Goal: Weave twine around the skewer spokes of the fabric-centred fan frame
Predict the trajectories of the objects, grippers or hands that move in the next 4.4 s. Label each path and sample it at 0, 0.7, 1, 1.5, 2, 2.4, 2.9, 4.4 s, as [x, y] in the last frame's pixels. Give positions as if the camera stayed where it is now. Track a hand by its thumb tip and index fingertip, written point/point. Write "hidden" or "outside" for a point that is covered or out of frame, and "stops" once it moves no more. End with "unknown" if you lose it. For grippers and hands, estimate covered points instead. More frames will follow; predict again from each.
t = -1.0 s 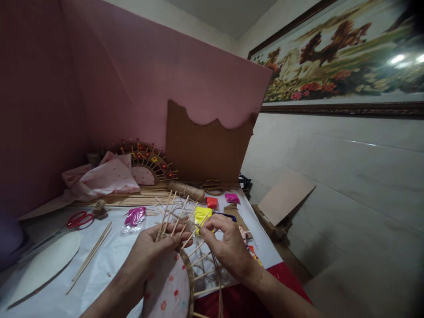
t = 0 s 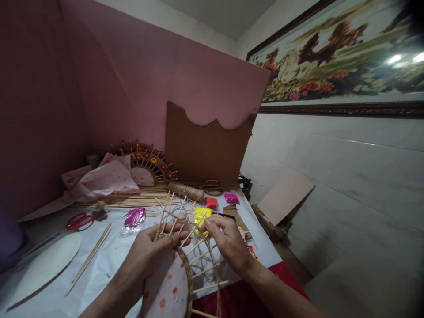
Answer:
fabric-centred fan frame with skewer spokes: [180, 269] [173, 263] [172, 258] [172, 257] [172, 258] [173, 267] [172, 289] [181, 302]
strand of jute twine: [204, 223] [214, 218] [214, 214] [215, 222] [212, 216] [195, 205] [192, 225] [188, 220]
left hand: [189, 232]/[187, 229] [160, 219]/[160, 209] [155, 217]/[152, 207] [155, 217]/[151, 206] [156, 217]/[152, 207] [171, 224]/[173, 217] [183, 247]/[186, 232] [187, 262]/[193, 240]
right hand: [206, 219]/[202, 235] [232, 201]/[229, 214] [226, 202]/[229, 212] [225, 205]/[223, 214] [223, 206]/[218, 212] [206, 211]/[201, 205] [190, 237]/[194, 236] [188, 222]/[190, 223]

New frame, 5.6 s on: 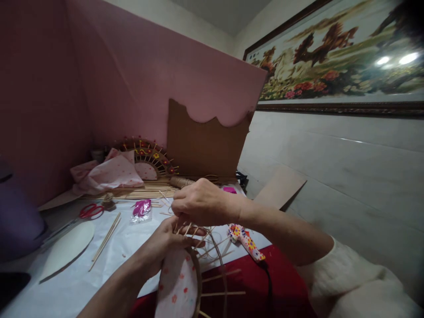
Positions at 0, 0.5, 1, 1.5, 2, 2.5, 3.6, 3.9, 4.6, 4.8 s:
strand of jute twine: [174, 212] [210, 174] [195, 195] [190, 193] [196, 195] [190, 189] [167, 216] [194, 208] [198, 198] [198, 208]
right hand: [181, 210]/[185, 215] [242, 132]/[238, 132] [207, 207]/[200, 197] [202, 203]/[196, 195] [203, 198]/[204, 199] [192, 187]/[194, 189] [173, 214]/[173, 216] [198, 204]/[200, 210] [200, 203]/[202, 202] [204, 215]/[204, 214]

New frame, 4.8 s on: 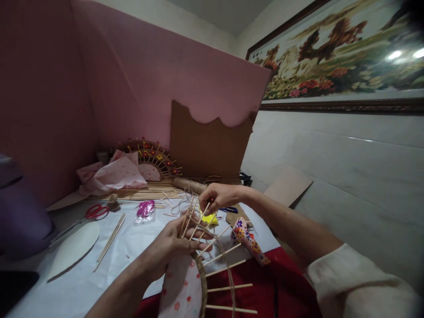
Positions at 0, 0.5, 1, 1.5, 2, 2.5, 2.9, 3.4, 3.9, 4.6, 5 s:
strand of jute twine: [201, 210] [201, 212] [203, 210] [208, 211] [210, 209] [208, 210] [203, 221] [210, 219] [215, 215] [210, 221] [214, 217]
left hand: [203, 246]/[206, 222] [209, 240]/[198, 211] [206, 238]/[199, 222] [207, 240]/[202, 226] [207, 239]/[203, 219] [203, 236]/[197, 218] [204, 235]/[196, 220] [202, 230]/[195, 216] [200, 231]/[193, 214] [199, 231]/[192, 214] [196, 233]/[189, 215]
right hand: [207, 217]/[207, 216] [209, 226]/[210, 221] [208, 218]/[210, 215] [212, 219]/[212, 215] [213, 215]/[213, 213] [213, 210]/[212, 214] [212, 219]/[208, 229] [213, 222]/[215, 223] [220, 213]/[218, 216] [216, 229]/[213, 229] [218, 217]/[217, 219]

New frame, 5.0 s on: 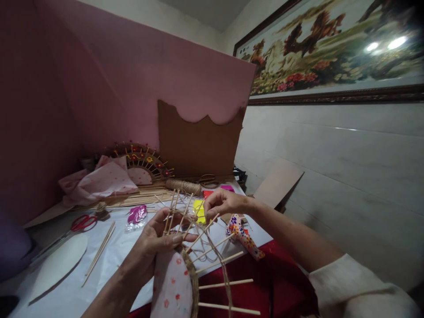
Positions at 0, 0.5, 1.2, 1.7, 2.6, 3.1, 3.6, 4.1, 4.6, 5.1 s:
strand of jute twine: [205, 218] [201, 218] [205, 218] [209, 213] [208, 200] [208, 206] [206, 199] [202, 190] [206, 226] [210, 212]
left hand: [186, 238]/[178, 218] [177, 243]/[171, 221] [182, 239]/[176, 219] [186, 240]/[181, 221] [191, 241]/[184, 224] stops
right hand: [208, 218]/[209, 220] [205, 220]/[204, 225] [208, 219]/[208, 224] [213, 216]/[214, 219] [212, 200]/[214, 204] [212, 208]/[211, 209] [211, 199]/[212, 202] [208, 190]/[211, 193] [214, 229]/[212, 232] [215, 213]/[216, 215]

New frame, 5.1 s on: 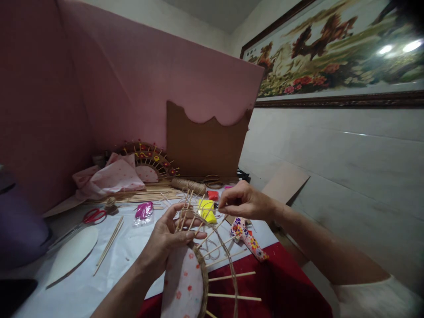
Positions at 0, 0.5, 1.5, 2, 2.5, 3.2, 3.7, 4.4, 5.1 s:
fabric-centred fan frame with skewer spokes: [194, 261] [195, 261] [194, 261] [193, 260] [193, 260] [190, 256] [183, 251] [189, 254] [200, 261]
strand of jute twine: [216, 210] [213, 205] [214, 219] [215, 211] [207, 228] [216, 199] [213, 199] [209, 208] [210, 228]
left hand: [197, 234]/[186, 208] [198, 234]/[188, 208] [198, 233]/[197, 214] [200, 233]/[198, 215] [197, 230]/[194, 209] [184, 220]/[179, 203] [173, 216]/[164, 200] [181, 220]/[173, 201] [203, 232]/[198, 213]
right hand: [222, 212]/[222, 213] [218, 206]/[218, 206] [220, 223]/[216, 221] [225, 208]/[218, 213] [221, 232]/[210, 237] [220, 199]/[219, 202] [218, 198]/[215, 200] [232, 195]/[211, 204] [213, 233]/[211, 231]

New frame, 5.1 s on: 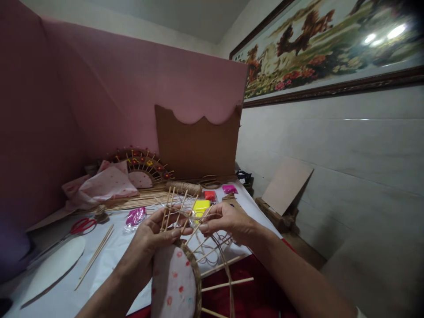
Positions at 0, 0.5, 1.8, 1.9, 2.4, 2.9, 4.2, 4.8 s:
strand of jute twine: [199, 226] [197, 223] [196, 219] [196, 219] [196, 218] [200, 212] [207, 215] [208, 218]
left hand: [188, 231]/[185, 211] [186, 230]/[181, 210] [185, 229]/[179, 210] [186, 230]/[180, 210] [185, 230]/[179, 212] [183, 228]/[178, 211] [180, 228]/[175, 207] [186, 232]/[181, 212]
right hand: [201, 231]/[201, 230] [199, 225]/[200, 222] [199, 220]/[198, 221] [198, 220]/[199, 222] [198, 219]/[198, 222] [201, 211]/[205, 210] [215, 215]/[212, 215] [214, 214]/[210, 219]

